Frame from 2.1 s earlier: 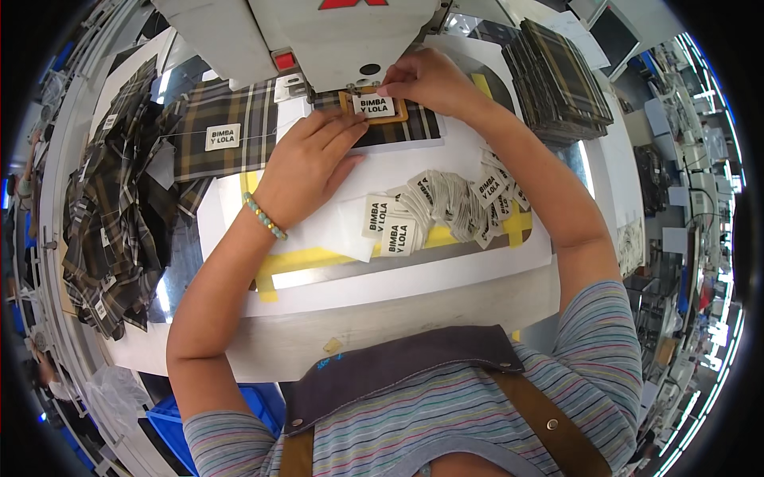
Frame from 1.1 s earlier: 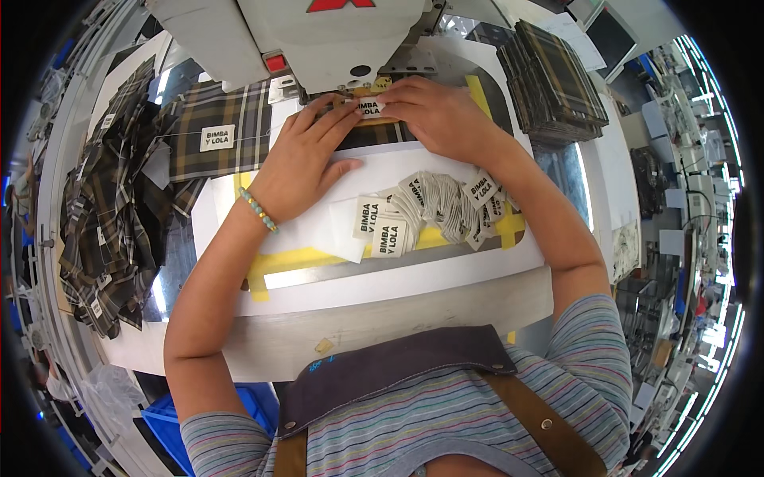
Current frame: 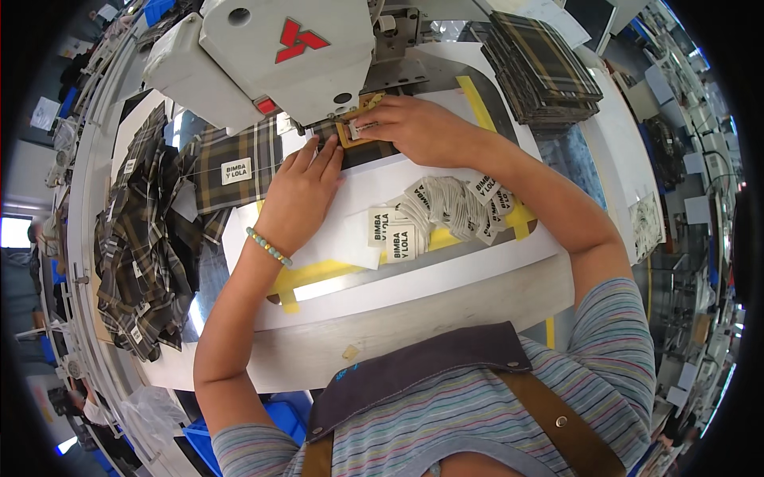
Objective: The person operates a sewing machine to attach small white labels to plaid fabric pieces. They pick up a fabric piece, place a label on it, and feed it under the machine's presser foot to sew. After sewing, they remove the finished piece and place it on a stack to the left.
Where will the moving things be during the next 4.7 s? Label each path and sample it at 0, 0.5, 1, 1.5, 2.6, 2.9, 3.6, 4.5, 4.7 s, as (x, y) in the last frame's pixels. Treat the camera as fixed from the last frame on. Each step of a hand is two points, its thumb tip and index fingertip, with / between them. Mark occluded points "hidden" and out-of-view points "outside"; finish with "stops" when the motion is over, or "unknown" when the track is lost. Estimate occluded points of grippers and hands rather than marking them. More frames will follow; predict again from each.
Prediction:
white BIMBA Y LOLA label: (363, 128) (365, 128) (360, 115) (366, 113) (350, 130) (351, 129) (342, 121) (366, 124) (363, 142)
plaid fabric piece: (363, 141) (366, 141) (359, 127) (367, 121) (355, 139) (356, 138) (346, 128) (366, 128) (359, 141)
left hand: (336, 180)/(336, 147) (336, 184)/(337, 151) (327, 181)/(331, 146) (311, 174)/(317, 143) (341, 166)/(351, 135) (342, 163)/(353, 133) (301, 155)/(298, 131) (326, 146)/(311, 141) (320, 164)/(308, 159)
right hand: (393, 137)/(364, 133) (391, 138)/(366, 136) (387, 124)/(363, 122) (470, 94)/(452, 83) (466, 93)/(452, 84) (466, 93)/(450, 85) (429, 119)/(406, 102) (420, 145)/(419, 129) (418, 149)/(419, 144)

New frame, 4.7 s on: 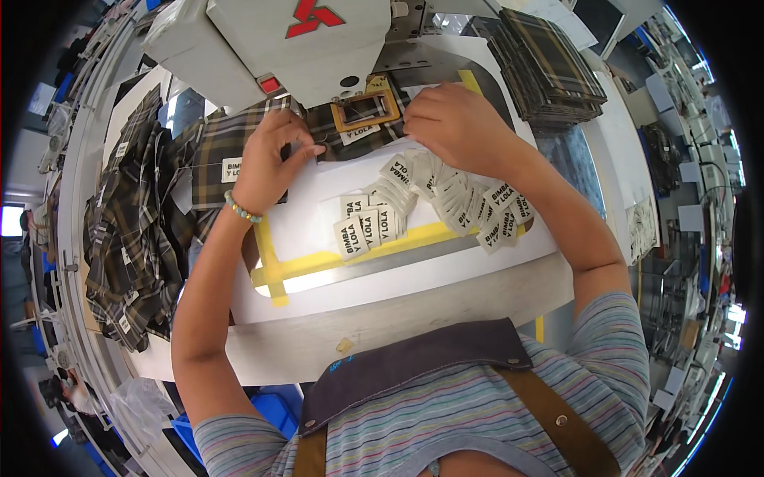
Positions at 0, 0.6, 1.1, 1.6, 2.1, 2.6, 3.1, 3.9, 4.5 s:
white BIMBA Y LOLA label: (359, 131) (235, 153) stops
plaid fabric piece: (356, 130) (244, 154) (234, 148) stops
thin white backing sheet: (325, 227) (325, 227) (331, 216) (333, 195) (354, 176) (383, 157) (377, 123) (368, 119) (367, 118)
left hand: (314, 153)/(302, 147) (190, 167)/(202, 140) (282, 151)/(273, 113) (308, 157)/(306, 136) (343, 180)/(339, 153) (354, 167)/(352, 159) (379, 183)/(377, 146) (371, 184)/(364, 137) (365, 180)/(360, 130)
right hand: (416, 141)/(417, 136) (428, 168)/(429, 159) (340, 211)/(330, 196) (338, 187)/(340, 177) (346, 157)/(338, 151) (409, 145)/(407, 141) (403, 100)/(397, 93) (403, 159)/(385, 126) (427, 155)/(408, 113)

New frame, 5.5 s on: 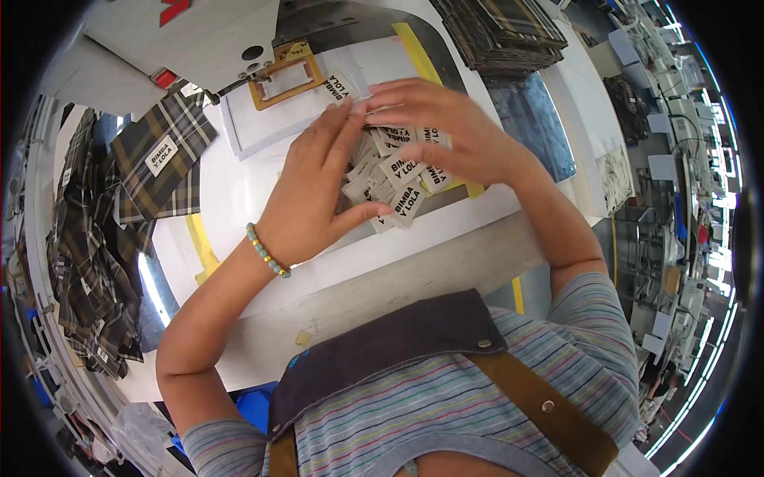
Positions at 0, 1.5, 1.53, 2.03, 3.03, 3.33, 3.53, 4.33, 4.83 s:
pile of white labels: (388, 165) (388, 177) (387, 175) (402, 173) (387, 175) stops
plaid fabric piece: hidden hidden hidden outside (450, 9) (374, 50) (379, 54) (288, 87) (286, 88)
left hand: (387, 214)/(366, 115) (371, 206)/(375, 130) (372, 210)/(376, 131) (373, 209)/(373, 133) (348, 156)/(366, 104) (345, 105)/(358, 71) (334, 101)/(339, 94) (232, 164)/(241, 139) (241, 185)/(245, 146)
right hand: (392, 160)/(368, 116) (408, 256)/(385, 182) (403, 251)/(381, 175) (455, 146)/(455, 89) (409, 55)/(407, 49) (371, 104)/(365, 95) (420, 96)/(416, 88) (375, 84)/(365, 71) (372, 106)/(354, 85)

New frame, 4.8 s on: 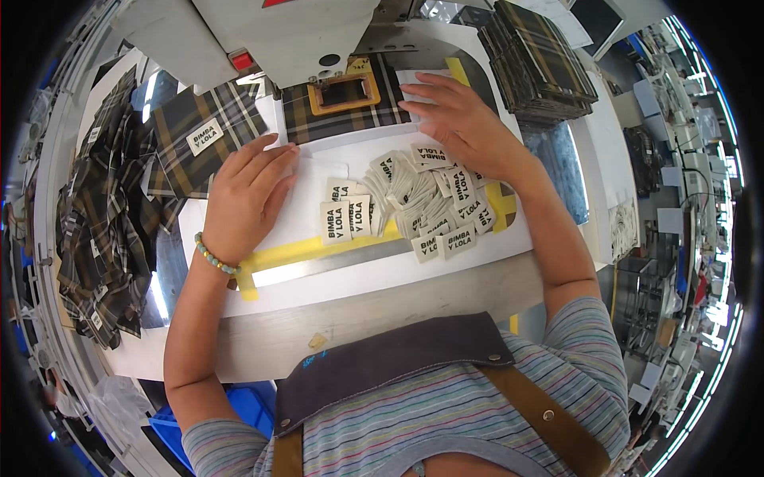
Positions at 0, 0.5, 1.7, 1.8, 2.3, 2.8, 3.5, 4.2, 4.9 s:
white BIMBA Y LOLA label: (431, 155) (431, 155) (431, 155) (431, 155) (430, 156) (370, 144) (373, 127) (345, 97) (346, 99)
left hand: (283, 183)/(295, 146) (284, 175)/(292, 151) (283, 171)/(292, 143) (285, 171)/(291, 148) (284, 170)/(293, 148) (380, 168)/(374, 153) (343, 146)/(343, 134) (331, 149)/(335, 119) (334, 147)/(334, 105)
right hand: (420, 133)/(405, 110) (431, 129)/(410, 111) (434, 119)/(414, 101) (426, 131)/(413, 116) (441, 151)/(441, 138) (375, 150)/(376, 144) (391, 120)/(388, 115) (356, 84)/(356, 82) (364, 85)/(358, 81)

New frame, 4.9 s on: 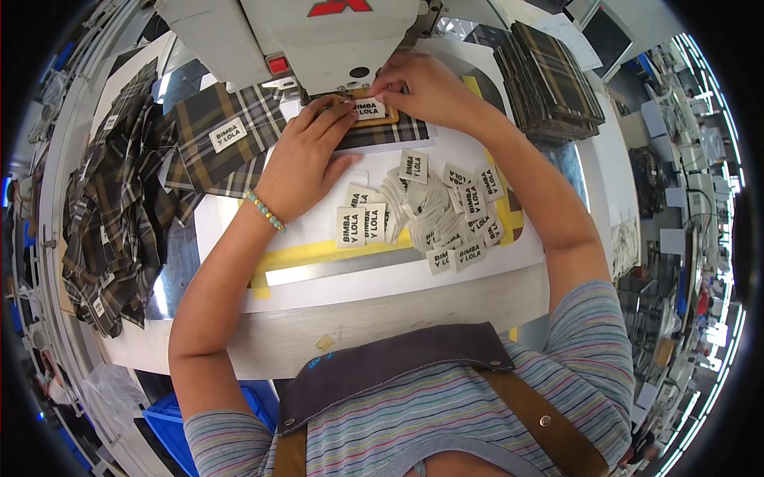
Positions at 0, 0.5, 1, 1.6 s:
left hand: (352, 155)/(355, 114) (352, 156)/(354, 117) (317, 161)/(318, 124) (326, 157)/(328, 119)
right hand: (384, 97)/(378, 93) (400, 110)/(386, 107) (393, 115)/(362, 109) (395, 120)/(357, 115)

